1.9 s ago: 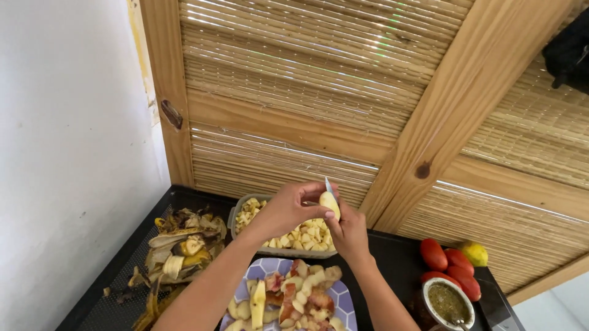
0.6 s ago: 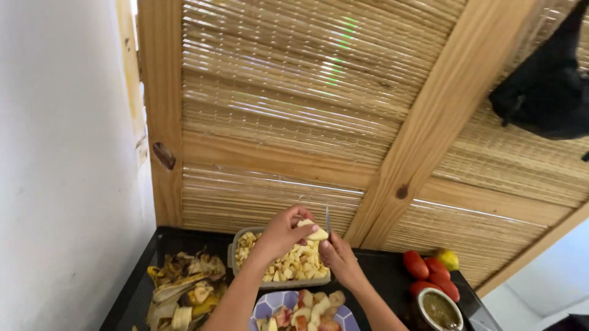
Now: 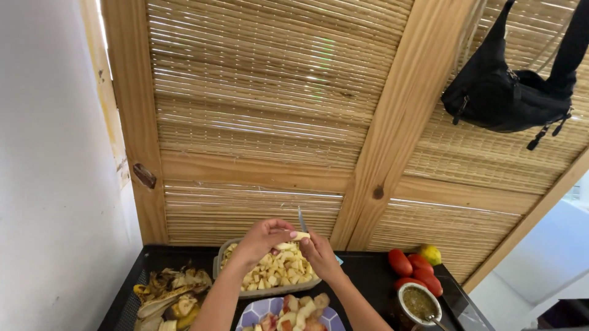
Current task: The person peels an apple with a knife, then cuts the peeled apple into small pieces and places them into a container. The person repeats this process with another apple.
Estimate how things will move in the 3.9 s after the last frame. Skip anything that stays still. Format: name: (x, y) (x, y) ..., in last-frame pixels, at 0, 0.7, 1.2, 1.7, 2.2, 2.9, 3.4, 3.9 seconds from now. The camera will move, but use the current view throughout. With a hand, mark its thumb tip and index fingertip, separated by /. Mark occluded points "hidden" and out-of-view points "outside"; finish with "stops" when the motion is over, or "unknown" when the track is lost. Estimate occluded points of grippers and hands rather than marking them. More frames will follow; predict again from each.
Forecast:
small knife with dark handle: (305, 230) (299, 244) (296, 253) (295, 258) (299, 274) (296, 260) (299, 263) (296, 253)
small peeled apple wedge: (294, 238) (289, 240) (276, 243) (280, 240) (282, 243) (272, 242) (285, 230) (291, 234)
left hand: (296, 234)/(294, 234) (292, 234)/(289, 230) (280, 244)/(273, 237) (287, 241)/(281, 239) (291, 239)/(289, 242) (272, 246)/(273, 243) (293, 236)/(288, 226) (294, 240)/(289, 229)
right hand: (303, 238)/(293, 239) (297, 230)/(300, 250) (288, 235)/(298, 256) (289, 234)/(293, 255) (292, 230)/(292, 259) (290, 233)/(296, 256) (296, 228)/(292, 250) (302, 227)/(295, 251)

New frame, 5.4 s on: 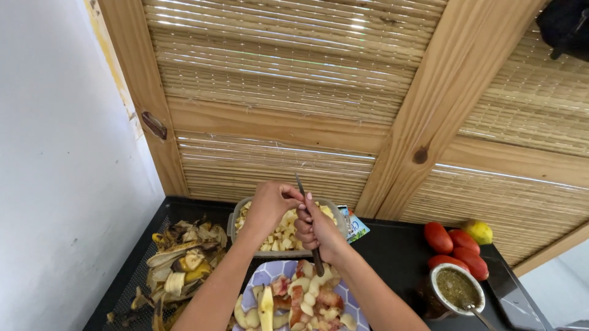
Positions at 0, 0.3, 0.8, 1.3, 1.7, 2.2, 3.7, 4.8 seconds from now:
small knife with dark handle: (308, 221) (314, 222) (350, 219) (348, 297) (343, 299) (343, 304) hidden (356, 303)
large peeled apple: hidden outside outside outside (296, 313) (325, 330) (309, 326) outside
left hand: (301, 206)/(304, 200) (278, 214)/(281, 210) (324, 309)/(324, 284) outside (301, 321)/(299, 299) outside/(327, 298) outside/(326, 314) outside/(357, 311)
right hand: (309, 192)/(308, 219) (307, 199)/(317, 221) (360, 195)/(349, 232) (342, 308)/(357, 305) outside/(349, 315) outside/(350, 320) outside outside/(349, 310)

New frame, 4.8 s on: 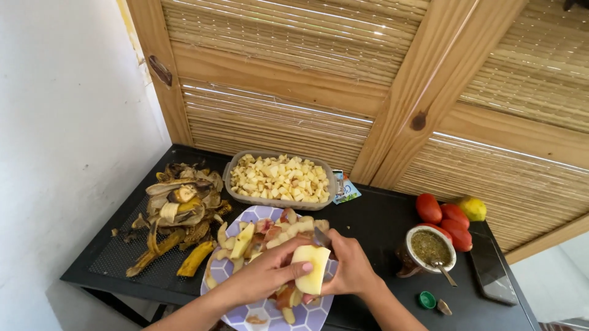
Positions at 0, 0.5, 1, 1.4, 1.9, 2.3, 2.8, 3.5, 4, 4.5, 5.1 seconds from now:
small knife with dark handle: (324, 242) (312, 244) (301, 266) (311, 256) (319, 207) (310, 159) (297, 174) (298, 175) (305, 169) (304, 152) (292, 155)
large peeled apple: (296, 268) (262, 263) stops
thick peeled apple chunk: (311, 268) (302, 271) (283, 244) (273, 242) (281, 185) (278, 143) (272, 145) (273, 149) (265, 145) (290, 169) (285, 147)
left hand: (312, 265)/(323, 247) (291, 252)/(302, 251) (298, 241)/(284, 234) (294, 239)/(285, 232) (304, 165)/(302, 161) (303, 146)/(295, 140) (293, 152)/(290, 147) (294, 157)/(293, 151) (275, 150)/(266, 140) (302, 172)/(294, 144) (277, 127)/(305, 119)
right hand: (303, 294)/(317, 248) (295, 305)/(305, 246) (297, 273)/(305, 275) (313, 265)/(324, 272) (326, 175)/(320, 197) (311, 135)/(309, 160) (299, 139)/(295, 168) (296, 145)/(297, 172) (303, 141)/(302, 167) (274, 193)/(303, 162) (294, 163)/(295, 181)

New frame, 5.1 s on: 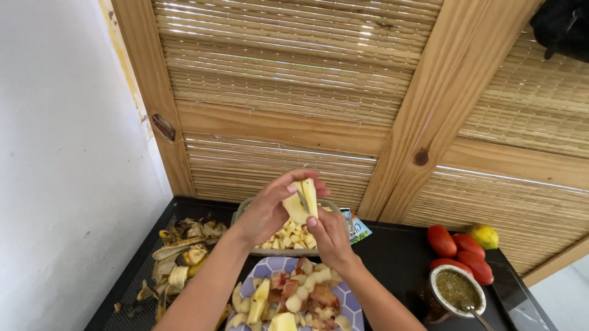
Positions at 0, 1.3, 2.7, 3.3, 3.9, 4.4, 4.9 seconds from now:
small knife with dark handle: (306, 207) (302, 203) (337, 204) (332, 217) (326, 226) (331, 235) (329, 236)
left hand: (296, 187)/(319, 174) (303, 217)/(285, 184) (298, 193)/(297, 179) (319, 208)/(316, 202) (314, 207)/(311, 203) stops
right hand: (310, 216)/(311, 233) (306, 220)/(315, 229) (339, 187)/(332, 208) (329, 189)/(329, 215) (326, 190)/(324, 220) (321, 192)/(321, 222) (319, 193)/(319, 223)

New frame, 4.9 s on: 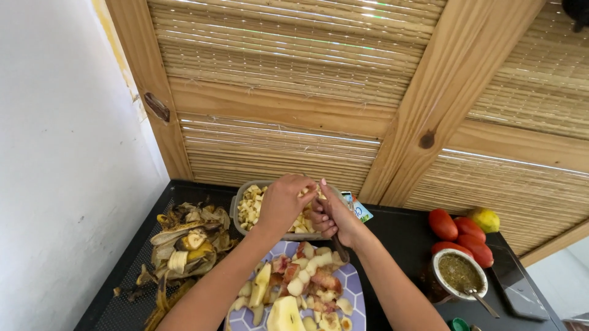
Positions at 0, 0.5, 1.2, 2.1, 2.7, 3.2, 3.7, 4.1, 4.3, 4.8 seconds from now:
small knife with dark handle: (330, 221) (327, 213) (333, 205) (325, 218) (322, 212) (319, 214) (327, 210) (317, 204) (325, 192) (335, 232)
thick peeled apple chunk: (312, 192) (300, 187) (283, 178) (298, 204) (298, 210) (296, 210) (295, 190) (302, 191) (311, 193) (322, 245)
left hand: (315, 192)/(312, 192) (315, 196)/(316, 195) (294, 183)/(286, 175) (315, 184)/(305, 177) (319, 194)/(314, 186) (317, 195)/(316, 186) (304, 190)/(306, 181) (304, 167)/(290, 157) (324, 185)/(295, 165) (324, 257)/(325, 236)
right hand: (321, 177)/(320, 207) (318, 182)/(322, 208) (327, 177)/(327, 204) (324, 180)/(319, 203) (326, 181)/(319, 206) (321, 183)/(317, 209) (325, 183)/(329, 209) (299, 200)/(300, 202) (300, 201)/(305, 187) (315, 255)/(338, 249)

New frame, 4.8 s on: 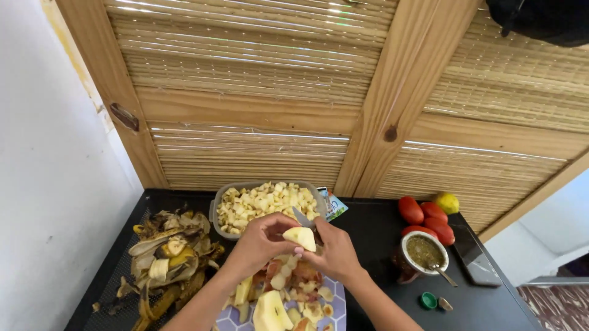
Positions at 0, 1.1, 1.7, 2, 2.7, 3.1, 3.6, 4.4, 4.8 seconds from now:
small knife with dark handle: (311, 225) hidden (310, 235) (305, 241) (293, 243) (297, 254) (304, 269) (301, 194) (295, 204)
thick peeled apple chunk: (300, 238) (295, 250) (293, 242) (293, 244) (290, 248) (283, 252) (276, 269) (281, 193) (270, 195)
left hand: (302, 249)/(302, 230) (299, 258)/(306, 241) (295, 251)/(292, 240) (297, 248)/(282, 240) (299, 241)/(303, 239) (291, 248)/(299, 243) (286, 270)/(291, 263) (286, 174)/(289, 188) (280, 177)/(280, 190)
right hand: (294, 248)/(315, 240) (293, 262)/(311, 274) (299, 252)/(313, 251) (298, 254)/(312, 258) (297, 250)/(309, 263) (294, 252)/(316, 274) (298, 255)/(322, 281) (299, 171)/(300, 193) (297, 176)/(294, 201)

